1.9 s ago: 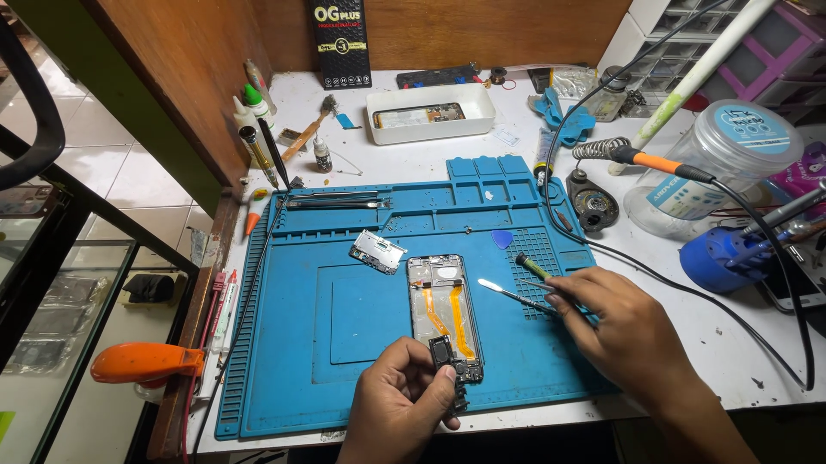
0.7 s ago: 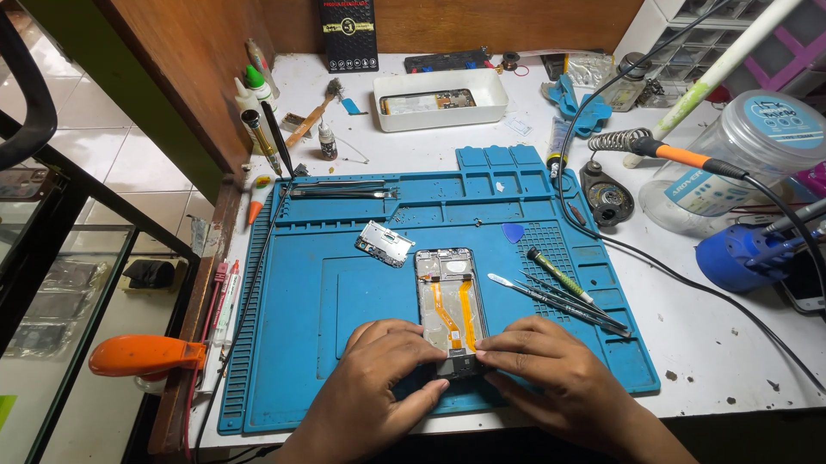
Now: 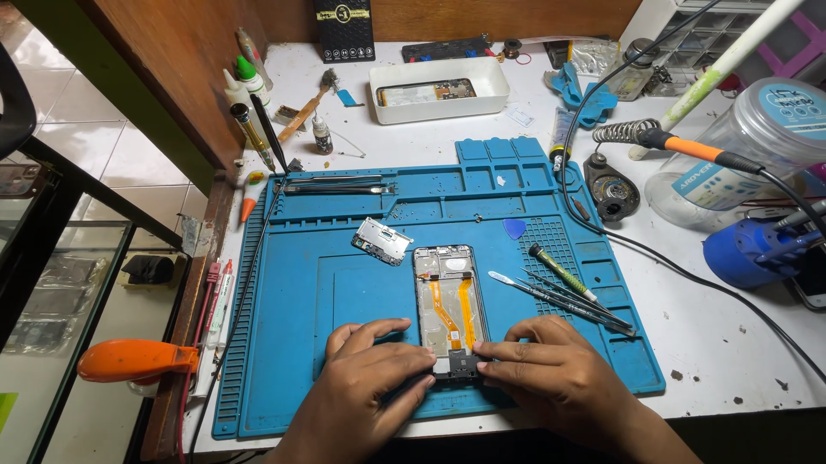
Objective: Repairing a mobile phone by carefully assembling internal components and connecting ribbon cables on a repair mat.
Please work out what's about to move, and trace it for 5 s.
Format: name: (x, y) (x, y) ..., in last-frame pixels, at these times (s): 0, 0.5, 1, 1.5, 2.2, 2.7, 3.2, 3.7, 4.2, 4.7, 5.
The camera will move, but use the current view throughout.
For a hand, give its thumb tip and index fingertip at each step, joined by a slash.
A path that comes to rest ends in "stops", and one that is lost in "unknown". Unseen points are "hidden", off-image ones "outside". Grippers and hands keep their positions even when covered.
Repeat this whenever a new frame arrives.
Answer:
left hand: (427, 387)/(433, 364) (427, 389)/(431, 373) (427, 392)/(431, 380) (428, 392)/(432, 380) (434, 390)/(436, 379) (437, 390)/(435, 381) (439, 385)/(432, 383) (443, 385)/(432, 388) (448, 392)/(442, 378) (444, 385)/(435, 383) (442, 392)/(438, 385)

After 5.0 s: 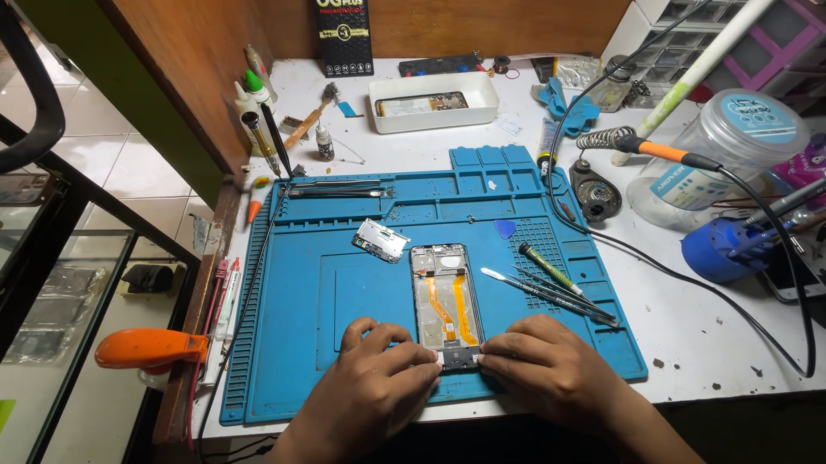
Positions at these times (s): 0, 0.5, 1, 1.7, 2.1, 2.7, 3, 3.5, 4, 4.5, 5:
green precision screwdriver: (549, 268) (549, 268) (549, 268) (549, 268) (546, 274) (531, 207) (493, 163) (487, 186) (478, 185) stops
silver phone motherboard: (381, 240) (381, 240) (381, 240) (385, 247) (372, 252) (352, 258) stops
left hand: (438, 377)/(434, 370) (435, 380)/(435, 371) (434, 395)/(440, 376) (385, 268)/(381, 258) (385, 267)/(366, 257) (360, 274)/(345, 252) (356, 271)/(345, 253) (366, 276)/(354, 249) (365, 276)/(355, 255) stops
right hand: (493, 374)/(480, 357) (497, 374)/(484, 361) (510, 375)/(500, 358) (548, 319)/(540, 293) (571, 295)/(562, 272) (547, 223)/(531, 199) (485, 176)/(480, 147) (476, 192)/(488, 172) (462, 188)/(466, 174) stops

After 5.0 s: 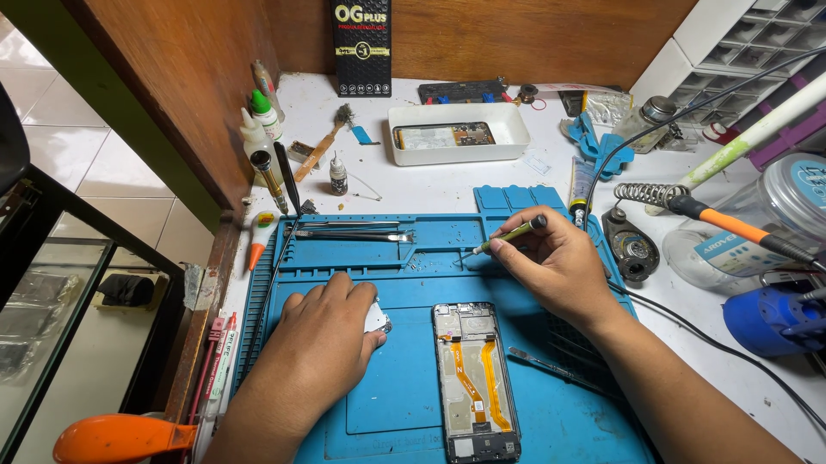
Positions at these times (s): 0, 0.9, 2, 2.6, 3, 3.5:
green precision screwdriver: (507, 238) (609, 385) (587, 397) (589, 410) (560, 449) (548, 442)
right hand: (495, 247)/(503, 233) (595, 396)/(609, 379) (572, 405)/(582, 387) (573, 422)/(582, 401) (554, 463)/(560, 419) (552, 456)/(550, 420)

